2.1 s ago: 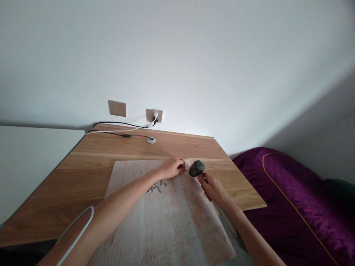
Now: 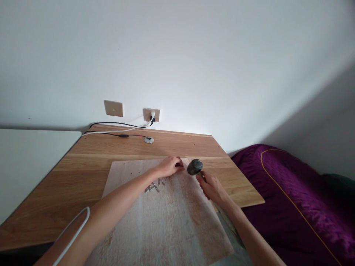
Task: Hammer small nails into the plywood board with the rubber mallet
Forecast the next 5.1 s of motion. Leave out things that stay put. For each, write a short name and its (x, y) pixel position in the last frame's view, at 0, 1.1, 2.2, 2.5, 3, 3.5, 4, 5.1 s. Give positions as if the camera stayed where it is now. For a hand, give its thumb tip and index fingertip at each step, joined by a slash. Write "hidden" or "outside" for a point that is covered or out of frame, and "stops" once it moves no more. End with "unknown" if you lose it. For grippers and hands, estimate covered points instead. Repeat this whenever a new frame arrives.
black rubber mallet: (196, 168) (195, 167) (196, 166) (190, 164) (196, 169) (190, 164) (195, 169) (195, 170)
left hand: (183, 169)/(183, 169) (183, 170)/(183, 169) (184, 172)/(184, 167) (185, 175)/(183, 166) (183, 169)/(182, 169) (186, 174)/(185, 162) (186, 171)/(184, 163) (173, 170)/(178, 168)

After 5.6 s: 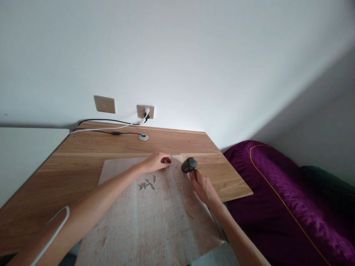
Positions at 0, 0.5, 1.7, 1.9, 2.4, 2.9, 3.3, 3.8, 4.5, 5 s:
black rubber mallet: (190, 166) (190, 166) (190, 166) (190, 166) (186, 158) (176, 161) (183, 158) (178, 161) (178, 159) (186, 172)
left hand: (171, 165)/(170, 165) (168, 166)/(170, 167) (170, 166)/(169, 167) (168, 165)/(170, 166) (170, 166)/(170, 165) (171, 172)/(172, 163) (169, 166)/(170, 167) (171, 170)/(171, 164) (171, 174)/(172, 163) (170, 166)/(171, 168)
right hand: (192, 173)/(189, 176) (192, 173)/(189, 176) (191, 173)/(189, 177) (192, 172)/(190, 178) (186, 164)/(187, 171) (178, 167)/(179, 173) (184, 165)/(185, 172) (180, 168)/(180, 174) (179, 167)/(180, 173) (187, 178)/(189, 185)

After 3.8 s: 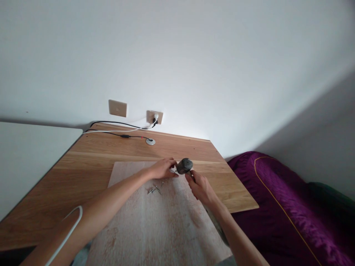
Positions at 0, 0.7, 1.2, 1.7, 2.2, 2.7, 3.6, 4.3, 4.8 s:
black rubber mallet: (185, 167) (185, 165) (193, 179) (184, 169) (191, 171) (187, 167) (186, 169) (183, 166) (188, 180)
right hand: (187, 174)/(187, 180) (186, 173)/(187, 180) (194, 185)/(195, 192) (186, 175)/(187, 182) (192, 178)/(193, 186) (187, 175)/(187, 181) (185, 176)/(187, 183) (184, 173)/(185, 179) (189, 186)/(189, 193)

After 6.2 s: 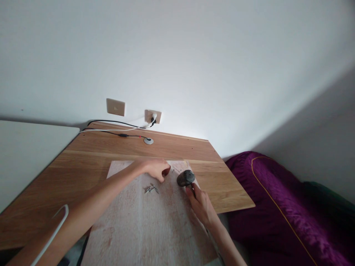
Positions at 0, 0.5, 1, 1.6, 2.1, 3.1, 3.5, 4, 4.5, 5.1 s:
black rubber mallet: (186, 180) (186, 179) (186, 179) (186, 179) (186, 179) (186, 179) (187, 180) (173, 167) (181, 178) (179, 169)
left hand: (160, 179)/(165, 177) (156, 176)/(161, 172) (160, 175)/(164, 176) (163, 170)/(165, 171) (166, 172)/(165, 172) (167, 174)/(165, 171) (167, 174)/(166, 172) (167, 182)/(169, 171) (167, 173)/(166, 172) (168, 175)/(166, 170)
right hand: (188, 187)/(185, 189) (188, 186)/(185, 189) (187, 186)/(185, 190) (188, 187)/(185, 190) (188, 187)/(185, 190) (188, 187)/(185, 190) (187, 186)/(187, 193) (174, 173)/(176, 180) (179, 184)/(184, 193) (178, 177)/(180, 184)

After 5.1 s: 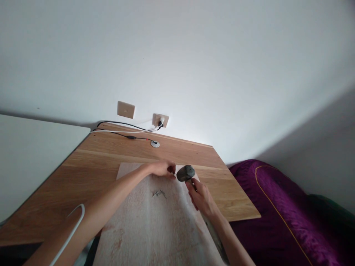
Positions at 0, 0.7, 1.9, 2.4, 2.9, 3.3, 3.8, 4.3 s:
black rubber mallet: (186, 174) (181, 171) (186, 180) (186, 182) (187, 184) stops
small metal nail: hidden hidden hidden hidden (166, 195) (168, 179) (166, 172) (168, 171)
left hand: (174, 179)/(173, 174) (173, 186)/(176, 173) (174, 188)/(178, 173) (173, 180)/(172, 174) (165, 198)/(166, 195) (170, 182)/(167, 183) (165, 173)/(168, 174) (165, 173)/(167, 176)
right hand: (186, 182)/(187, 189) (182, 178)/(182, 184) (187, 188)/(186, 196) unknown

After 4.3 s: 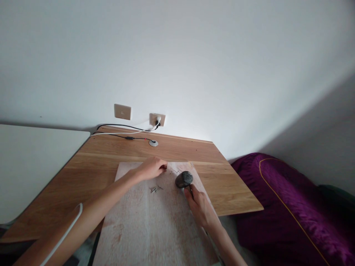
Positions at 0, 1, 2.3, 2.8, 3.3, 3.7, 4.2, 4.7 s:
black rubber mallet: (185, 181) (185, 181) (184, 181) (184, 180) (172, 169) (177, 180) (174, 168) (178, 174)
left hand: (163, 170)/(165, 173) (163, 171)/(163, 173) (165, 172)/(166, 174) (164, 172)/(164, 174) (166, 178)/(166, 170) (163, 173)/(165, 174) (166, 177)/(166, 171) (164, 174)/(167, 173)
right hand: (186, 187)/(183, 191) (186, 188)/(183, 192) (186, 189)/(184, 194) (185, 187)/(185, 195) (173, 174)/(173, 180) (180, 187)/(180, 195) (175, 175)/(175, 182) (179, 181)/(181, 190)

